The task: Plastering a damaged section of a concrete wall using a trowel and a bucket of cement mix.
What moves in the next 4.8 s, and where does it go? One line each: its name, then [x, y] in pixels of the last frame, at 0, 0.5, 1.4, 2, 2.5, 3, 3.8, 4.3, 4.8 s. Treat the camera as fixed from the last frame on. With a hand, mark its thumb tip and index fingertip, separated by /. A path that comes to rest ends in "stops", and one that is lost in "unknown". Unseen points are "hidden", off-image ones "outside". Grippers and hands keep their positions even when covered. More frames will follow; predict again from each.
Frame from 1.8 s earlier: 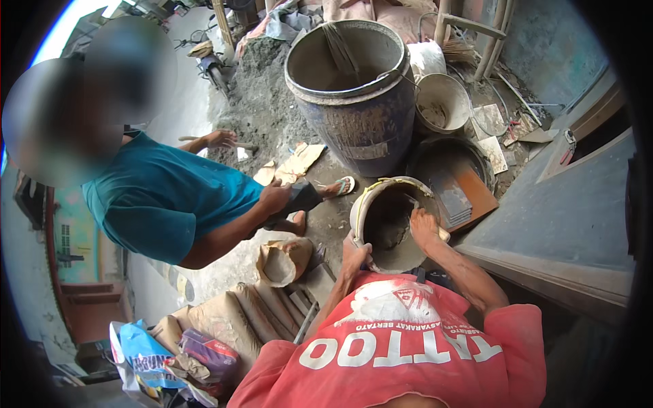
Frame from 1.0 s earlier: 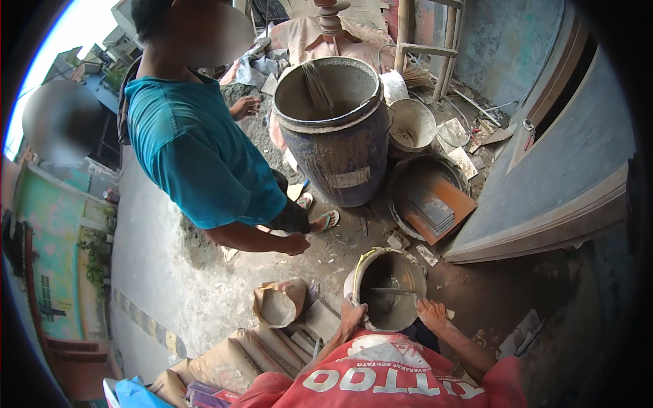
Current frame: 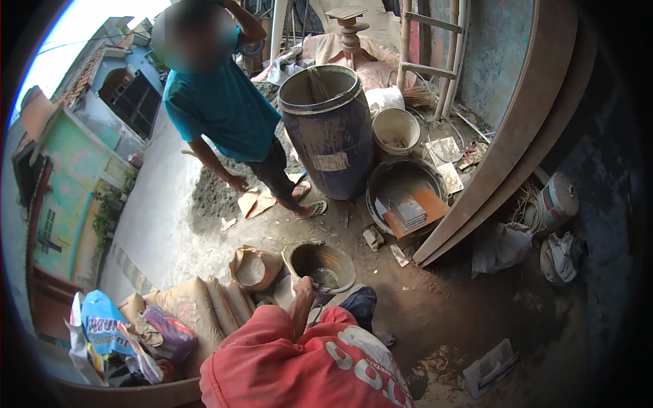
white cement bucket with yellow handle: [320, 268] [325, 286] [332, 265] [360, 295] [411, 304] [499, 249] [578, 216] [577, 194] [580, 190]
pointed trowel with wooden handle: [418, 322] [431, 355] [404, 396] [452, 394] [489, 374] [551, 318] [584, 221] [582, 211] [575, 192]
left hand: [307, 279]/[309, 282] [317, 298]/[315, 297] [318, 272]/[322, 272] [349, 307]/[347, 309] [405, 319]/[402, 321] [490, 265]/[490, 268] [575, 217]/[573, 214] [576, 200]/[574, 196] [580, 199]/[578, 194]
right hand: [417, 371]/[420, 374] [426, 358]/[429, 362] [392, 399]/[387, 403] [445, 397]/[436, 403] [483, 381]/[477, 385] [548, 324]/[546, 331] [589, 227]/[589, 226] [580, 215]/[579, 213] [580, 199]/[580, 196]

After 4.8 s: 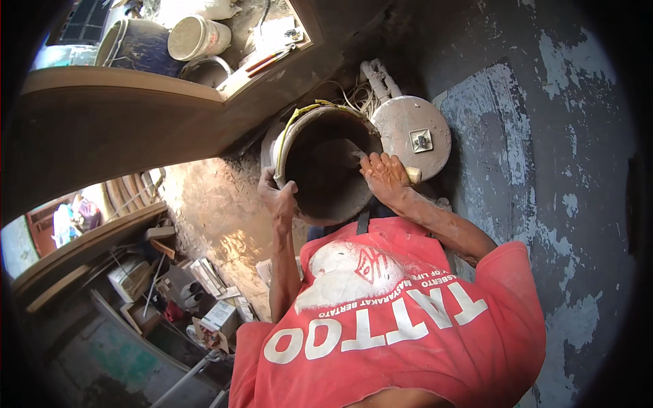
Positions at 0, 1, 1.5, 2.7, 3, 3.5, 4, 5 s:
white cement bucket with yellow handle: [324, 163] [307, 169] [312, 165] [311, 157] [301, 200] [302, 209] [311, 152] [301, 173]
pointed trowel with wooden handle: [355, 156] [322, 187] [328, 160] [415, 102] [431, 100] [422, 56] [363, 145] [409, 124]
left hand: [291, 182]/[283, 173] [283, 187]/[275, 181] [285, 184]/[276, 182] [290, 190]/[282, 187] [288, 235]/[269, 229] [291, 242]/[272, 238] [296, 178]/[288, 176] [286, 209]/[275, 205]
right hand: [362, 175]/[369, 169] [328, 196]/[332, 190] [337, 170]/[340, 168] [428, 117]/[436, 113] [446, 98]/[455, 100] [440, 56]/[450, 54] [340, 155]/[343, 153] [430, 121]/[439, 119]

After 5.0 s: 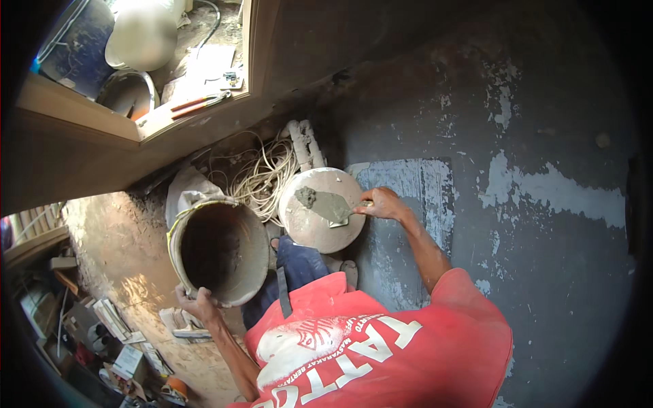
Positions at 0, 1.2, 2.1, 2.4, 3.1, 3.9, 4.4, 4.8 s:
white cement bucket with yellow handle: [218, 252] [253, 254] [242, 245] [221, 279] [241, 243] [218, 232] [166, 235] [144, 234]
pointed trowel with wooden handle: [333, 207] [274, 270] [334, 225] [350, 114] [269, 221] [255, 234] [319, 149] [341, 153]
left hand: [204, 291]/[192, 285] [217, 278]/[210, 267] [218, 282]/[208, 278] [212, 320]/[194, 315] [216, 271]/[207, 269] [178, 248]/[169, 239] [134, 265]/[129, 255] [128, 275]/[122, 264]
right hand: [356, 208]/[363, 204] [246, 272]/[249, 272] [355, 237]/[362, 229] [365, 119]/[373, 118] [275, 235]/[277, 233] [266, 266]/[270, 262] [296, 161]/[299, 161] [313, 143]/[319, 148]

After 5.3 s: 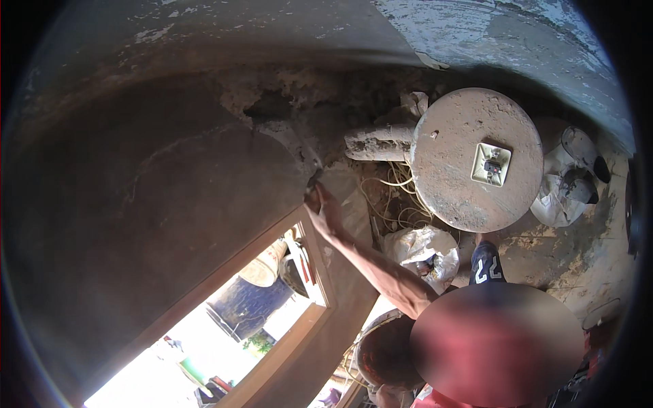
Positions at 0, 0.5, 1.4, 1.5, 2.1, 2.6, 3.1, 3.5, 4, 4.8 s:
white cement bucket with yellow handle: [388, 350] [397, 349] [389, 348] [392, 347] [388, 329] [380, 346] [392, 325] [377, 309] [355, 300] [358, 285]
pointed trowel with wooden handle: [308, 155] [292, 121] [365, 120] [291, 143] [416, 314] [409, 323] [399, 335] [375, 199] [387, 125] [392, 278]
left hand: [396, 380]/[390, 375] [400, 376]/[394, 371] [389, 375]/[382, 369] [389, 376]/[382, 369] [370, 356]/[362, 357] [374, 361]/[366, 360] [365, 353]/[356, 353] [351, 342]/[346, 331] [350, 333]/[349, 323] [336, 314]/[333, 308]
right hand: [305, 192]/[309, 181] [292, 145]/[291, 144] [329, 168]/[335, 159] [308, 180]/[311, 169] [443, 328]/[451, 318] [414, 343]/[419, 332] [436, 354]/[455, 343] [389, 247]/[397, 248] [343, 171]/[354, 168] [414, 297]/[418, 289]

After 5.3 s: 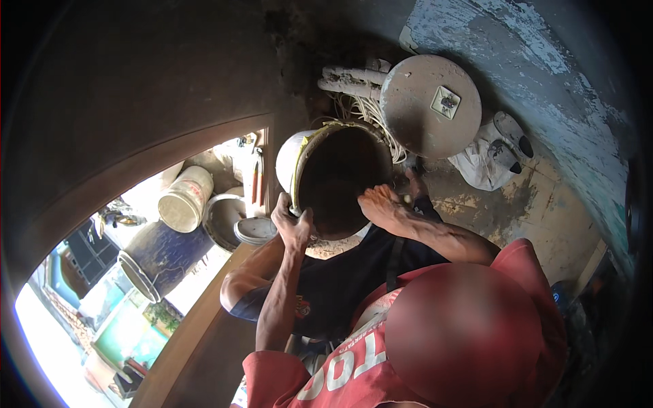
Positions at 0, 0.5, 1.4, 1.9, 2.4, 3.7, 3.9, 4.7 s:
white cement bucket with yellow handle: [337, 178] [328, 176] [329, 218] [330, 232] [330, 235] [331, 187] [319, 173] [337, 189]
pointed trowel with wooden handle: [347, 196] [330, 201] [356, 53] [288, 53] [265, 48] [354, 153] [333, 140] hidden
left hand: [305, 210]/[292, 211] [298, 208]/[295, 201] [312, 263]/[306, 256] [316, 267]/[309, 260] [319, 270]/[313, 263] [304, 217]/[298, 211] [288, 209]/[281, 199] [310, 211]/[299, 209]
right hand: [364, 203]/[365, 204] [348, 217]/[356, 209] [330, 67]/[341, 66] [280, 85]/[283, 83] [266, 79]/[269, 78] [375, 183]/[381, 178] [363, 179]/[371, 173] [358, 188]/[365, 187]

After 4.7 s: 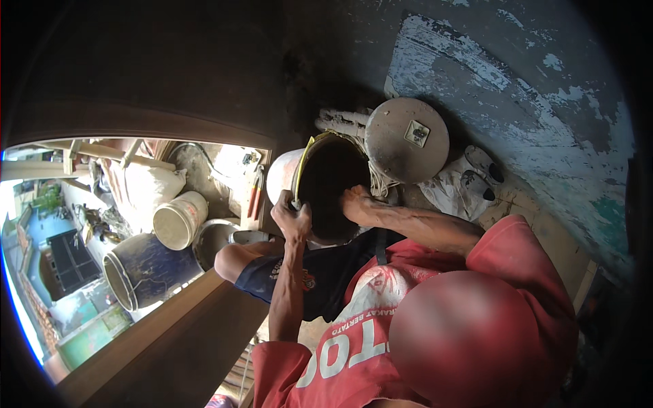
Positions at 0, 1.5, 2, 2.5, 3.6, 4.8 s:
white cement bucket with yellow handle: [326, 187] [306, 254] [317, 248] [321, 250] [322, 233] [349, 180]
pointed trowel with wooden handle: hidden [341, 93] [296, 93] [296, 78] [339, 130] [349, 197]
left hand: [303, 204]/[294, 202] [305, 274]/[298, 268] [310, 272]/[303, 265] [314, 272]/[308, 266] [313, 258]/[308, 253] [324, 201]/[317, 204]
right hand: [343, 203]/[349, 203] [316, 102]/[321, 104] [288, 112]/[288, 116] [292, 98]/[292, 102] [329, 161]/[335, 161] [358, 207]/[367, 207]

